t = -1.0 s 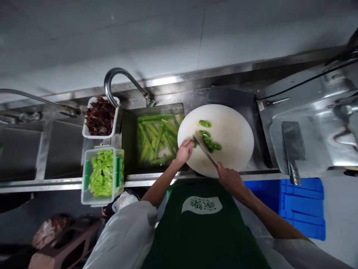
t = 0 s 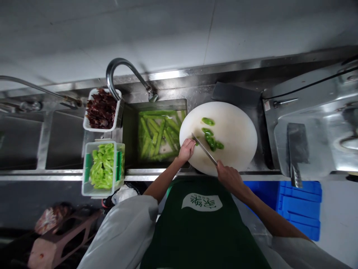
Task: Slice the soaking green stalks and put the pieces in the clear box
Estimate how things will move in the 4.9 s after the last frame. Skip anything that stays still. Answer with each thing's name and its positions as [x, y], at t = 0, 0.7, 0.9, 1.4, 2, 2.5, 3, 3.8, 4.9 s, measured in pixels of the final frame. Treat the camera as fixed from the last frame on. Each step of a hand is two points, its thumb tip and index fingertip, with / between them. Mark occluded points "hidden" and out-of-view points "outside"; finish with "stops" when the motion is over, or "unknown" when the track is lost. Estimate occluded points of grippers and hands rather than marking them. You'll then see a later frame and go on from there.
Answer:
steel cleaver: [205, 150] [206, 152] [206, 151] [205, 151] [223, 150] [203, 157] stops
green vegetable chunk: [196, 143] [196, 143] [196, 142] [198, 139] [197, 140] [181, 147] [189, 146] stops
left hand: [195, 144]/[197, 143] [194, 146]/[198, 144] [194, 146]/[198, 144] [166, 151]/[168, 152] [195, 142]/[195, 141] [183, 147]/[183, 144] [188, 148]/[190, 146] [189, 151]/[192, 149] [189, 152]/[192, 149]
right hand: [217, 168]/[218, 166] [219, 170]/[219, 169] [218, 169]/[219, 168] [218, 169]/[219, 169] [232, 170]/[234, 172] [216, 172]/[218, 173] stops

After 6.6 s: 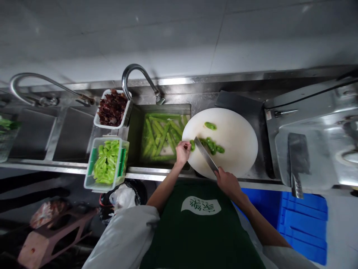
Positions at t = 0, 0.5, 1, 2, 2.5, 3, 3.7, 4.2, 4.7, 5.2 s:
steel cleaver: [207, 156] [205, 157] [204, 156] [200, 155] [200, 155] [199, 154] [204, 162] [208, 154] stops
light green vegetable chunk: [210, 126] [210, 126] [210, 126] [210, 126] [210, 126] [210, 126] [210, 126] [192, 118] [193, 144] [195, 146]
left hand: [191, 144]/[190, 145] [195, 148]/[197, 148] [194, 148]/[197, 148] [192, 149]/[195, 148] [192, 150]/[195, 149] [191, 150]/[195, 149] [198, 126]/[202, 126] [196, 123]/[190, 119] [195, 145]/[192, 148] [195, 146]/[197, 146]

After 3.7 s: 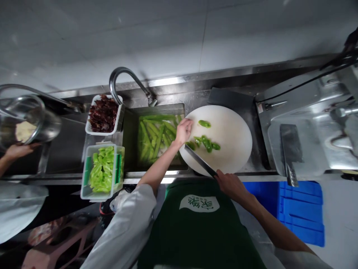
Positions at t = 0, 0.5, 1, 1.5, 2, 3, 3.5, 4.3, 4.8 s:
steel cleaver: [201, 161] [205, 153] [202, 154] [203, 155] [198, 152] [196, 150] [194, 148] stops
light green vegetable chunk: [205, 123] [186, 118] [189, 144] [191, 146] [191, 147] stops
left hand: [192, 126]/[196, 125] [190, 123]/[184, 119] [191, 144]/[188, 148] [191, 146]/[193, 146] [190, 146]/[193, 145] [189, 147]/[192, 146] [188, 147]/[191, 146] stops
right hand: [216, 177]/[218, 178] [215, 168]/[215, 169] [212, 169]/[213, 171] [214, 173]/[215, 174] [210, 169]/[210, 169] [207, 166]/[207, 166] [205, 166]/[205, 166] [203, 165]/[203, 164] [203, 164]/[203, 164]

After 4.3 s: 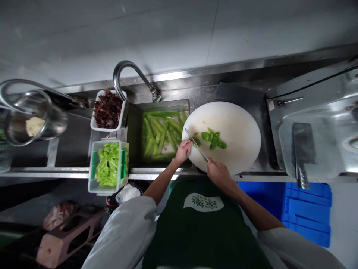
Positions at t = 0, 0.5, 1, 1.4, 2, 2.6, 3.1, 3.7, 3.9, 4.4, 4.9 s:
steel cleaver: [197, 146] [196, 145] [197, 145] [198, 157] [206, 153] [213, 148] [213, 154] [209, 151] [208, 150] [204, 146] [202, 147]
green vegetable chunk: hidden hidden hidden [215, 137] [215, 137] [195, 145] [205, 150] stops
green vegetable chunk: hidden hidden hidden hidden [217, 138] [184, 137] hidden hidden hidden hidden hidden
left hand: [191, 145]/[194, 143] [191, 146]/[195, 144] [191, 146]/[194, 145] [219, 137]/[218, 135] [218, 140]/[219, 135] [197, 144]/[192, 146] [204, 149]/[205, 150] [204, 150]/[206, 148] [203, 150]/[206, 148] stops
right hand: [208, 164]/[208, 163] [207, 162]/[207, 162] [209, 162]/[210, 163] [212, 172]/[212, 172] [214, 165]/[215, 165] [222, 165]/[223, 167] [225, 174]/[226, 176] [221, 172]/[219, 172] [219, 171]/[218, 170] [218, 169]/[216, 168] [216, 167]/[214, 166]

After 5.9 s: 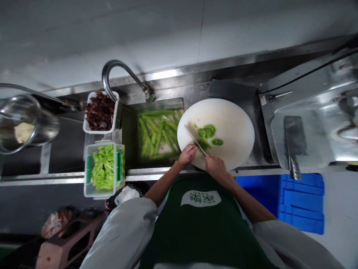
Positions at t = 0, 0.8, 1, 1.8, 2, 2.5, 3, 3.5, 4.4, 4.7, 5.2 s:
steel cleaver: [196, 141] [196, 142] [197, 142] [195, 148] [208, 153] [205, 149] [203, 148] [198, 144] [197, 144] stops
dark green vegetable chunk: [218, 142] [218, 142] [218, 142] [223, 138] [209, 138] [196, 145] stops
left hand: [196, 151]/[200, 149] [196, 151]/[200, 149] [197, 151]/[200, 149] [221, 144]/[227, 143] [212, 139]/[215, 135] [196, 148]/[198, 147] [195, 147]/[198, 147] [195, 147]/[198, 146] [194, 149]/[197, 147] stops
right hand: [208, 160]/[208, 160] [208, 159]/[209, 159] [207, 159]/[208, 159] [210, 165]/[209, 162] [215, 163]/[216, 163] [216, 167]/[217, 168] [214, 166]/[215, 166] [211, 162]/[211, 163] [208, 161]/[209, 162] stops

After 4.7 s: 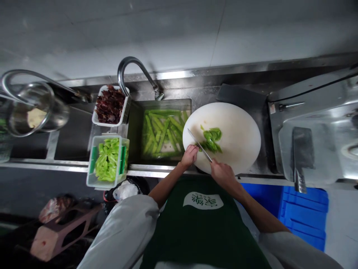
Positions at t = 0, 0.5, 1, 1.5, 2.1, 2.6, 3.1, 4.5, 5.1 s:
steel cleaver: [201, 146] [199, 144] [197, 143] [199, 145] [201, 153] [217, 150] [214, 150] [206, 148] [197, 140]
green vegetable chunk: hidden hidden hidden hidden hidden hidden [167, 141] [200, 147] [199, 147]
left hand: [197, 150]/[201, 149] [197, 151]/[200, 149] [196, 151]/[200, 150] [196, 151]/[200, 149] [169, 144]/[171, 141] [170, 140]/[169, 135] [170, 142]/[169, 141] [200, 149]/[202, 147] [199, 149]/[202, 147]
right hand: [211, 163]/[211, 163] [209, 161]/[210, 163] [208, 161]/[209, 162] [210, 162]/[212, 164] [216, 166]/[217, 167] [227, 162]/[228, 161] [224, 161]/[225, 160] [218, 167]/[215, 165] [213, 161]/[211, 160]

